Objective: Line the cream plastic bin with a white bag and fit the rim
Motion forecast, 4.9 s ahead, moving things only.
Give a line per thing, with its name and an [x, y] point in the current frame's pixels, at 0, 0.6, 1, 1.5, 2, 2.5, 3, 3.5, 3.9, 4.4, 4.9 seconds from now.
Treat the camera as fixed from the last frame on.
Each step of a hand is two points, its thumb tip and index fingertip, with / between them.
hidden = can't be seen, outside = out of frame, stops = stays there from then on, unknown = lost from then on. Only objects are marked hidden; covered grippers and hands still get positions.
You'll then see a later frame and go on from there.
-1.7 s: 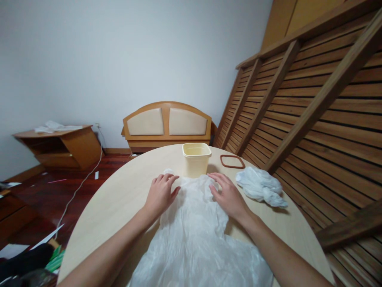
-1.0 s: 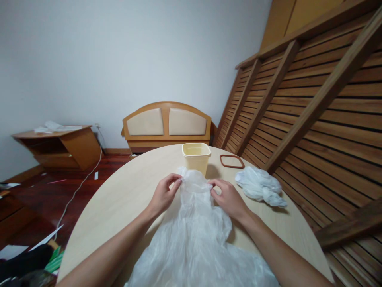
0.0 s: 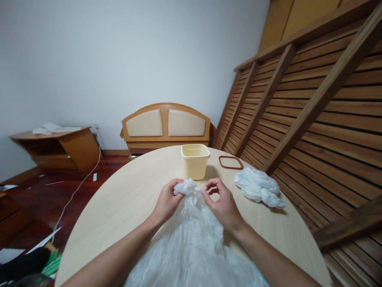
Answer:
translucent white plastic bag: [192, 243] [192, 250] [193, 250] [188, 246] [199, 239] [221, 186] [215, 200] [214, 198] [209, 197] [213, 191] [214, 188]
left hand: [188, 191]/[188, 187] [198, 196]/[202, 190] [194, 198]/[191, 173] [191, 190]/[185, 187] [191, 183]/[189, 178] [185, 159]/[187, 156] [194, 178]/[198, 179] [196, 179]/[200, 179] [196, 176]/[199, 177] [195, 181]/[209, 175] [197, 177]/[202, 178]
right hand: [203, 189]/[204, 187] [193, 200]/[194, 187] [195, 196]/[193, 189] [191, 202]/[197, 189] [200, 186]/[197, 178] [220, 145]/[220, 142] [208, 159]/[209, 156] [210, 166]/[208, 156] [211, 187]/[215, 159] [217, 162]/[215, 151] [215, 158]/[212, 155]

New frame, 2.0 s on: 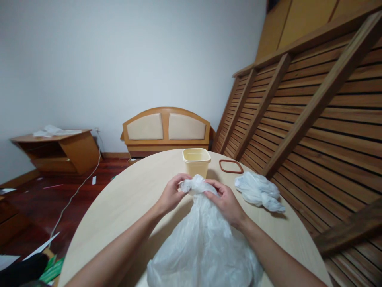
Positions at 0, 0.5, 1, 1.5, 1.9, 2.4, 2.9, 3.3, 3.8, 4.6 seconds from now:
translucent white plastic bag: [203, 243] [223, 191] [217, 204] [216, 202] [211, 201] [215, 196] [216, 193] [206, 183] [207, 185] [202, 185]
left hand: [194, 188]/[192, 183] [187, 164]/[189, 161] [197, 183]/[200, 184] [199, 184]/[202, 184] [198, 181]/[201, 182] [197, 185]/[211, 180] [200, 182]/[204, 183] [188, 172]/[191, 171] stops
right hand: [203, 191]/[200, 183] [222, 151]/[221, 148] [210, 164]/[211, 161] [212, 172]/[210, 161] [214, 191]/[217, 164] [219, 168]/[216, 156] [217, 164]/[213, 161] [230, 179]/[219, 164] [229, 168]/[229, 169] [227, 183]/[227, 179]

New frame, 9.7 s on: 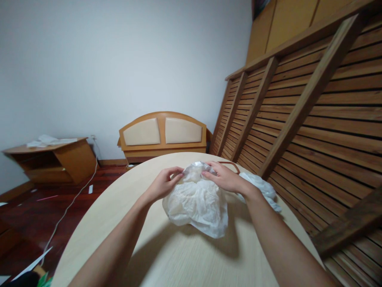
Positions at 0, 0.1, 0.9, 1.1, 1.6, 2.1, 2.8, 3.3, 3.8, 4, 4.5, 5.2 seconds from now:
translucent white plastic bag: [197, 199] [197, 198] [197, 202] [194, 204] [193, 206] [194, 207] [195, 206] [195, 204] [194, 206] [193, 205] [194, 207] [198, 207]
left hand: [186, 174]/[189, 175] [186, 172]/[188, 174] [181, 169]/[179, 168] [180, 167]/[175, 168] [180, 169]/[175, 171] [167, 190]/[165, 185] [161, 187]/[157, 188] [158, 193]/[157, 184] [157, 197]/[159, 190] [157, 195]/[158, 190] [155, 184]/[156, 188] [169, 199]/[169, 191]
right hand: [202, 172]/[199, 168] [204, 169]/[202, 167] [208, 168]/[208, 168] [209, 162]/[208, 159] [206, 168]/[207, 169] [222, 173]/[215, 174] [221, 180]/[222, 177] [225, 179]/[222, 181] [221, 182]/[221, 182] [218, 184]/[216, 183] [217, 183]/[214, 183] [216, 184]/[215, 186]

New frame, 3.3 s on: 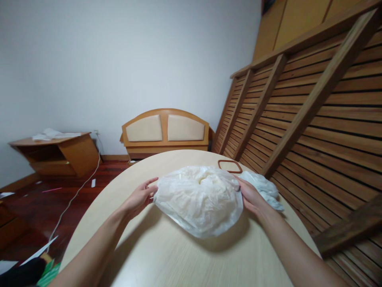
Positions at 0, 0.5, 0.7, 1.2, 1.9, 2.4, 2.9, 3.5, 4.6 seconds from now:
translucent white plastic bag: [199, 200] [198, 202] [197, 200] [198, 202] [202, 202] [201, 202] [204, 205] [202, 197] [199, 191]
cream plastic bin: [198, 198] [198, 198] [198, 198] [198, 198] [198, 198] [198, 198] [198, 198] [195, 202] [196, 206]
left hand: [163, 187]/[161, 179] [162, 192]/[163, 185] [161, 189]/[162, 185] [159, 179]/[160, 183] [174, 194]/[173, 186] [175, 197]/[175, 199] [174, 219]/[179, 220] [182, 204]/[185, 186] [184, 216]/[195, 200]
right hand: [229, 176]/[226, 178] [226, 178]/[225, 179] [223, 181]/[220, 180] [222, 180]/[219, 180] [220, 181]/[219, 183] [218, 194]/[218, 189] [227, 193]/[227, 194] [212, 202]/[210, 189] [208, 201]/[203, 197]

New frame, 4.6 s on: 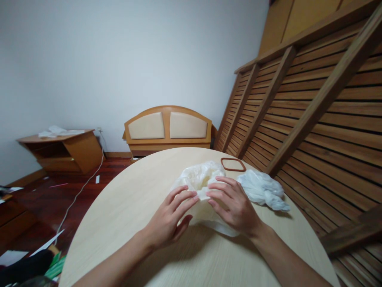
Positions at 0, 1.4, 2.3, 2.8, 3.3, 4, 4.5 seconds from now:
translucent white plastic bag: [202, 190] [200, 187] [198, 186] [198, 190] [195, 193] [191, 196] [190, 196]
cream plastic bin: [201, 206] [199, 205] [199, 205] [196, 201] [193, 199] [189, 204] [188, 206]
left hand: [187, 214]/[198, 199] [184, 215]/[201, 203] [185, 215]/[202, 206] [177, 204]/[187, 190] [171, 189]/[178, 178] [175, 190]/[176, 184] [173, 188]/[171, 190]
right hand: [211, 200]/[207, 196] [217, 197]/[211, 195] [209, 204]/[205, 197] [210, 206]/[206, 205] [208, 215]/[202, 217] [199, 223]/[194, 225] [209, 215]/[203, 211]

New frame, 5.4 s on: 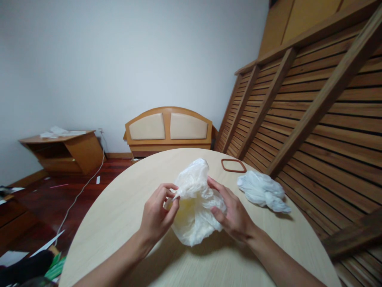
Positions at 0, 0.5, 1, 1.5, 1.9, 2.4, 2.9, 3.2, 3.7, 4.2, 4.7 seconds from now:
translucent white plastic bag: [195, 203] [199, 210] [198, 215] [198, 217] [202, 219] [201, 219] [201, 218] [202, 217] [199, 215] [198, 212] [201, 211]
cream plastic bin: [190, 212] [192, 222] [193, 226] [192, 226] [195, 222] [197, 221] [196, 225] [196, 225] [193, 220] [192, 217] [191, 208]
left hand: [176, 197]/[175, 201] [182, 206]/[182, 211] [186, 212]/[187, 215] [188, 215]/[188, 219] [195, 231]/[198, 206] [193, 232]/[193, 192] [184, 220]/[198, 201] [190, 217]/[197, 213] [189, 210]/[194, 209] [184, 204]/[189, 203] [195, 203]/[194, 188]
right hand: [209, 207]/[207, 180] [208, 220]/[203, 184] [204, 221]/[197, 196] [200, 231]/[193, 198] [210, 227]/[199, 202] [212, 226]/[198, 197] [211, 231]/[200, 192] [210, 232]/[201, 202] [211, 214]/[200, 208] [211, 205]/[200, 195] [208, 194]/[195, 188]

